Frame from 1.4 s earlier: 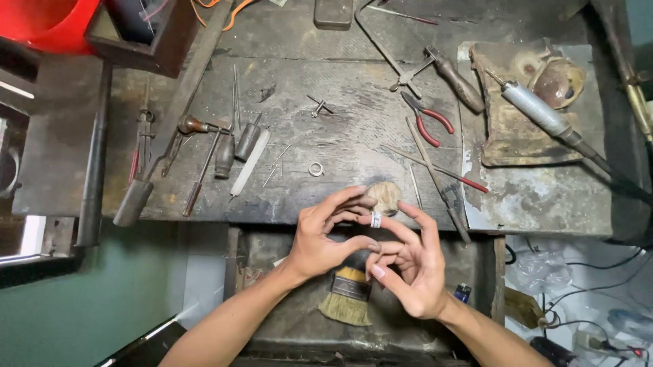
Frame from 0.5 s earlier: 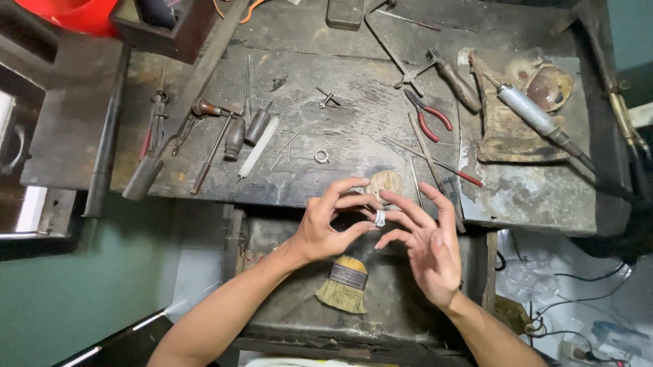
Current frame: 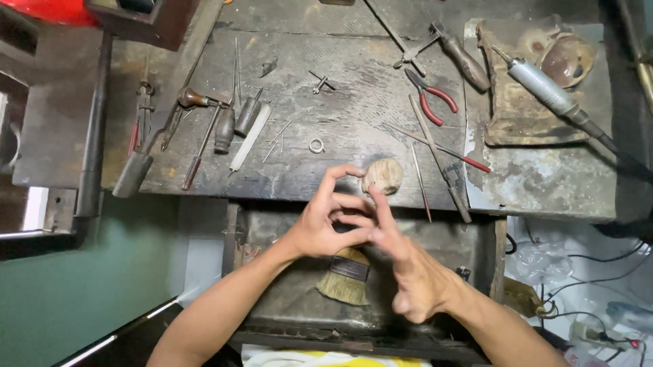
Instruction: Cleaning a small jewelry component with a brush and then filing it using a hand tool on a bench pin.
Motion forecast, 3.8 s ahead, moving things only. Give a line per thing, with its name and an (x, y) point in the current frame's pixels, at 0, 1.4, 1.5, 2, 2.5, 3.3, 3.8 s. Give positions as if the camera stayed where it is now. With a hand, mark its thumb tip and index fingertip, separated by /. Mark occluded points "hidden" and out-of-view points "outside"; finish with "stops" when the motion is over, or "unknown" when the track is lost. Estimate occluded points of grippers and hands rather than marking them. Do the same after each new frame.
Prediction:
wide patterned silver ring: hidden (358, 247) (354, 242) (352, 238) (352, 235) (358, 234) (371, 245)
left hand: (375, 235)/(363, 178) (332, 204)/(342, 183) (345, 213)/(351, 187) (358, 238)/(356, 233) (354, 219)/(361, 192) (352, 200)/(358, 190) (349, 208)/(355, 193)
right hand: (400, 303)/(370, 233) (346, 246)/(325, 220) (345, 243)/(329, 222) (343, 249)/(335, 236) (321, 254)/(331, 227) (331, 264)/(327, 227) (338, 252)/(357, 261)

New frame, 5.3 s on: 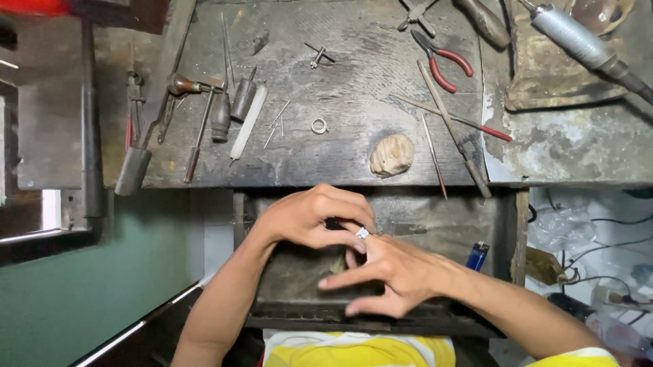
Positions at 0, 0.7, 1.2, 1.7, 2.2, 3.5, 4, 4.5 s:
wide patterned silver ring: (362, 233) (313, 161) (328, 154) (345, 161) (360, 162) stops
left hand: (362, 243)/(371, 231) (324, 169)/(320, 153) (328, 160)/(325, 150) (343, 163)/(343, 139) (355, 171)/(359, 148) (353, 172)/(356, 161) (354, 172)/(355, 162) (358, 179)/(356, 157)
right hand: (348, 313)/(322, 286) (400, 352)/(348, 318) (359, 269)/(352, 245) (357, 263)/(352, 241) (361, 253)/(356, 235) (361, 250)/(358, 230) stops

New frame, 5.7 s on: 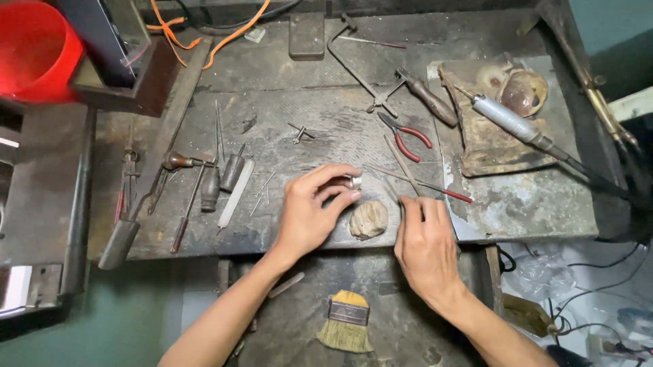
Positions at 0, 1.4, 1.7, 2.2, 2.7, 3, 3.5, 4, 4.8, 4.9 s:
wide patterned silver ring: (355, 181) (371, 186) stops
thin needle file: (396, 194) (384, 196) stops
left hand: (358, 193)/(358, 174) (369, 193)/(373, 176) stops
right hand: (412, 213)/(403, 200) (394, 200)/(380, 195) stops

